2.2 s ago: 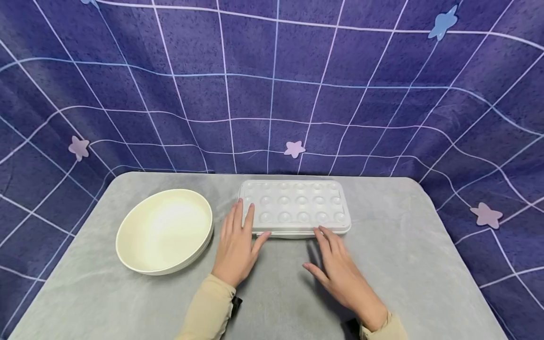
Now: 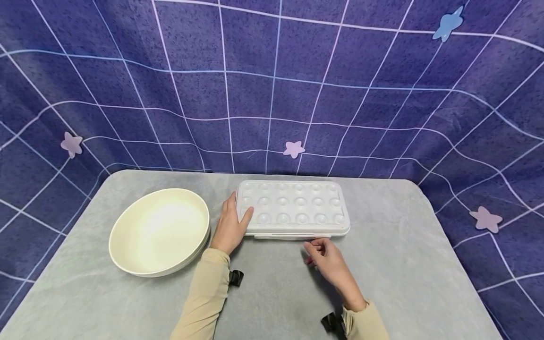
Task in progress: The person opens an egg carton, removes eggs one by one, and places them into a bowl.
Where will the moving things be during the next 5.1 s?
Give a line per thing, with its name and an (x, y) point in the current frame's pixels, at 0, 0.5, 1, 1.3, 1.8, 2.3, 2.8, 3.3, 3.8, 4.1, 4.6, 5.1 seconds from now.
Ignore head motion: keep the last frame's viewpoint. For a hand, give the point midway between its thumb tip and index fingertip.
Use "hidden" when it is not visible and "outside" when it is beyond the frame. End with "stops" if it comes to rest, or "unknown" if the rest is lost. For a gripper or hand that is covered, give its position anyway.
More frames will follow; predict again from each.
left hand: (237, 199) (238, 200) (239, 200) (239, 200) (238, 200) (238, 200) (238, 199) (238, 199) (238, 200) (238, 200) (231, 195) (225, 199)
right hand: (302, 245) (310, 240) (305, 238) (292, 238) (290, 236) (290, 233) (290, 232) (290, 232) (293, 232) (292, 234) (293, 235) (294, 225)

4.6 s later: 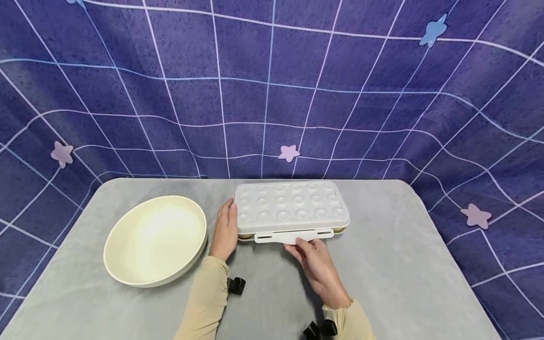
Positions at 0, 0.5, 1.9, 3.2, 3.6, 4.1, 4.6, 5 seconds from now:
white plastic egg carton lid: (291, 206) (290, 201) (289, 179) (287, 166) stops
left hand: (227, 200) (222, 204) (226, 218) stops
right hand: (290, 238) (291, 228) (290, 180) (287, 154) (285, 148) (285, 141) (287, 151) (283, 169)

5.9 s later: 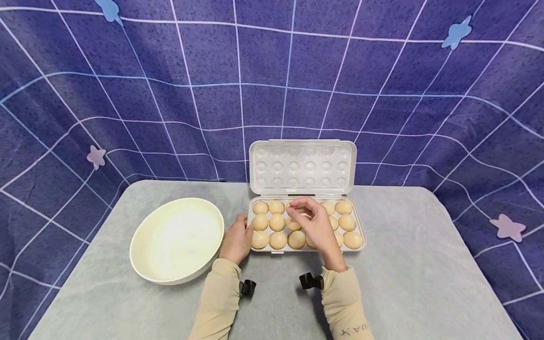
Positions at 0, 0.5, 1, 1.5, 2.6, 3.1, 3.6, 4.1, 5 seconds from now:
light brown egg: (260, 240) (260, 240) (260, 240) (260, 240) (258, 237) (257, 234) (258, 233) (247, 232) (203, 230)
left hand: (245, 220) (239, 216) (194, 214) (140, 222) (122, 238) (128, 237) (130, 239) stops
right hand: (284, 207) (270, 217) (253, 234) (250, 240) (247, 239) (248, 236) (250, 234) (237, 234) (195, 232)

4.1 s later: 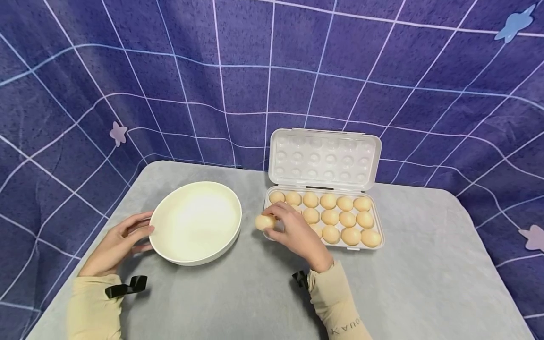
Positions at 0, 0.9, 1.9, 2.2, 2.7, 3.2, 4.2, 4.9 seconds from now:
light brown egg: (265, 222) (222, 217) (215, 231) (215, 233) (217, 231) (222, 232) stops
right hand: (257, 223) (215, 218) (210, 232) (211, 233) (212, 232) (212, 220) (244, 211) (265, 210)

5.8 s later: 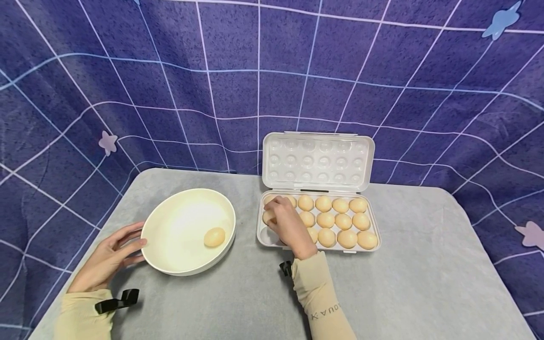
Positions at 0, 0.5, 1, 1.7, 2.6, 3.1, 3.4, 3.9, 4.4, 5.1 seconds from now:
light brown egg: (269, 217) (269, 214) (269, 211) (233, 217) (212, 229) (211, 232) (211, 233) (211, 234) (209, 229) (212, 225)
right hand: (261, 215) (261, 212) (259, 210) (225, 216) (204, 227) (204, 229) (205, 230) (207, 229) (208, 224) (241, 205)

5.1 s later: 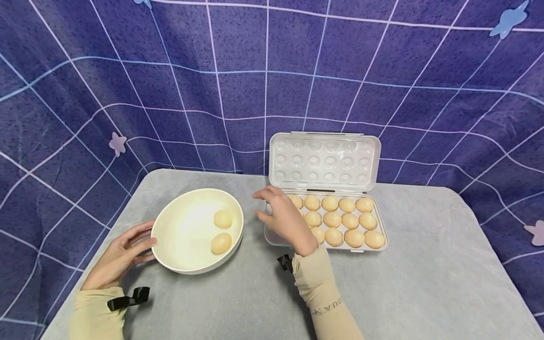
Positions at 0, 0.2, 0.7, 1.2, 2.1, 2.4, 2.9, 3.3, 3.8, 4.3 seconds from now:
light brown egg: (278, 202) (278, 202) (278, 202) (278, 201) (277, 201) (277, 201) (278, 197) (278, 193) (268, 197) (249, 205)
right hand: (249, 204) (256, 201) (268, 198) (273, 201) (273, 201) (272, 201) (271, 196) (272, 193) (261, 197) (241, 206)

